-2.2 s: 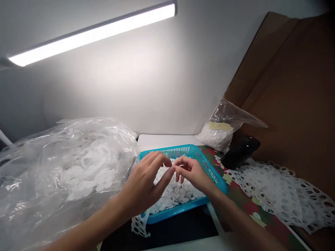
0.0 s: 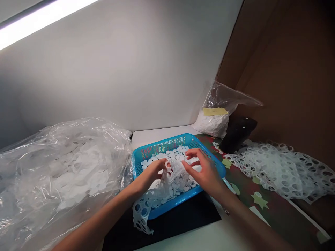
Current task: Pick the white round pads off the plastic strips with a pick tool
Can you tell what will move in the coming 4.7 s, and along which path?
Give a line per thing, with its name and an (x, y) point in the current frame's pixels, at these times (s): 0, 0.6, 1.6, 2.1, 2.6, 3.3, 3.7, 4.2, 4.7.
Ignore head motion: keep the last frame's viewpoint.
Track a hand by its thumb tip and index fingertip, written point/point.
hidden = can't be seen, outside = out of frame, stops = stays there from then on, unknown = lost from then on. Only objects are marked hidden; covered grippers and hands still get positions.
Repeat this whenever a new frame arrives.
left hand: (167, 166)/(168, 171) (179, 171)/(168, 167) (171, 173)/(167, 172) (172, 167)/(167, 171) (178, 170)/(168, 168) (178, 176)/(176, 171) (174, 175)/(170, 172) unknown
right hand: (186, 161)/(186, 158) (179, 176)/(182, 180) (186, 180)/(189, 189) (185, 167)/(192, 174) (182, 173)/(178, 168) (182, 175)/(184, 181) (183, 178)/(186, 184) (188, 167)/(193, 171) (183, 177)/(178, 171)

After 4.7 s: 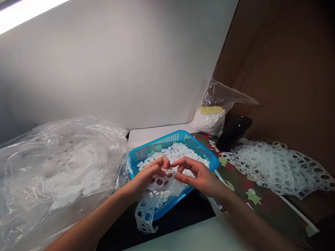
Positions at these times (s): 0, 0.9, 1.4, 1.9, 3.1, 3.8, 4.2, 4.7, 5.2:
left hand: (165, 175)/(164, 169) (179, 173)/(175, 180) (171, 166)/(171, 173) (171, 161)/(169, 167) (174, 169)/(168, 174) (162, 166)/(162, 166) (168, 165)/(168, 168) (170, 165)/(169, 168) (166, 164)/(169, 166)
right hand: (177, 176)/(174, 169) (175, 178)/(181, 180) (182, 172)/(185, 179) (181, 167)/(188, 170) (176, 171)/(175, 171) (187, 158)/(182, 163) (180, 166)/(184, 172) (176, 173)/(181, 179) (178, 171)/(176, 177)

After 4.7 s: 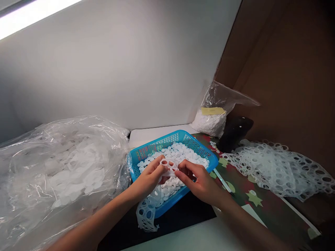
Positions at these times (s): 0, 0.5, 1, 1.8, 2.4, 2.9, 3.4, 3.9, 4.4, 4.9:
perforated translucent plastic strip: (155, 194) (154, 194) (155, 192) (156, 197) (156, 194) (155, 195) (157, 194) (157, 194) (156, 193) (156, 202)
left hand: (171, 165)/(170, 168) (167, 165)/(170, 166) (166, 165)/(171, 169) (171, 166)/(171, 172) (169, 168)/(171, 172) (163, 161)/(160, 168) (170, 166)/(171, 166) (177, 169)/(174, 169) (177, 167)/(175, 176) (177, 170)/(177, 175)
right hand: (177, 173)/(182, 179) (180, 171)/(177, 178) (179, 171)/(176, 177) (180, 172)/(178, 180) (179, 176)/(181, 182) (183, 178)/(187, 185) (182, 168)/(188, 175) (182, 167)/(182, 166) (186, 164)/(187, 164) (178, 171)/(180, 176)

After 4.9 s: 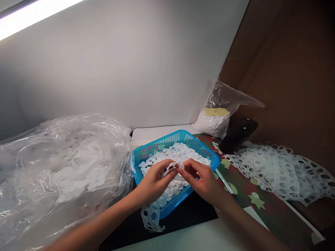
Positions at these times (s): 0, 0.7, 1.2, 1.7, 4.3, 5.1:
perforated translucent plastic strip: (159, 200) (158, 200) (158, 196) (162, 193) hidden hidden
plastic strip filled with white round pads: hidden hidden hidden hidden (70, 155) (115, 74)
left hand: (180, 170)/(180, 175) (179, 168)/(185, 165) (176, 162)/(179, 164) (172, 172)/(177, 166) unknown
right hand: (180, 171)/(183, 176) (190, 161)/(186, 167) (192, 154)/(192, 144) (175, 178)/(170, 189) (53, 129)/(67, 131) unknown

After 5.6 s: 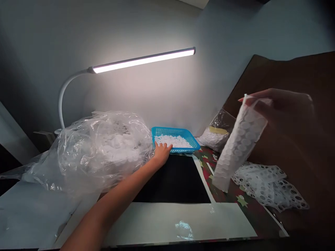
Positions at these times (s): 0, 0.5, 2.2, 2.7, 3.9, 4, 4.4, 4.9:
plastic strip filled with white round pads: (238, 143) (219, 142) outside (181, 205) (181, 196) stops
white pick tool: (211, 169) (211, 169) (211, 169) (211, 169) (216, 175) (214, 175) (214, 170) (209, 165)
left hand: (166, 152)/(172, 146) (194, 176)/(186, 147) (256, 218)/(247, 235) (190, 163)/(182, 170) (209, 214)/(202, 192) (214, 215)/(206, 193) outside outside
right hand: (245, 101)/(244, 101) (244, 117)/(237, 116) outside/(219, 208) (194, 168)/(192, 174) (206, 170)/(211, 177) (205, 168)/(207, 175) (206, 171)/(205, 166) (204, 163)/(202, 166)

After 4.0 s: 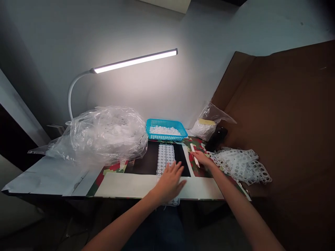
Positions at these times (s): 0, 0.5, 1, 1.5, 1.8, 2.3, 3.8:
white pick tool: (195, 157) (193, 151) (192, 149) (187, 150) (186, 150) (187, 150) (196, 148)
left hand: (187, 181)/(185, 168) (262, 242)/(235, 224) (226, 223)/(223, 220) (216, 225)/(226, 233) (220, 227)/(228, 237) (229, 239)/(231, 240) (254, 249)/(243, 243)
right hand: (189, 152)/(191, 158) (188, 153)/(189, 150) (189, 148)/(188, 152) (185, 151)/(186, 154) (186, 151)/(186, 155) (186, 151)/(188, 155) (194, 145)/(193, 146)

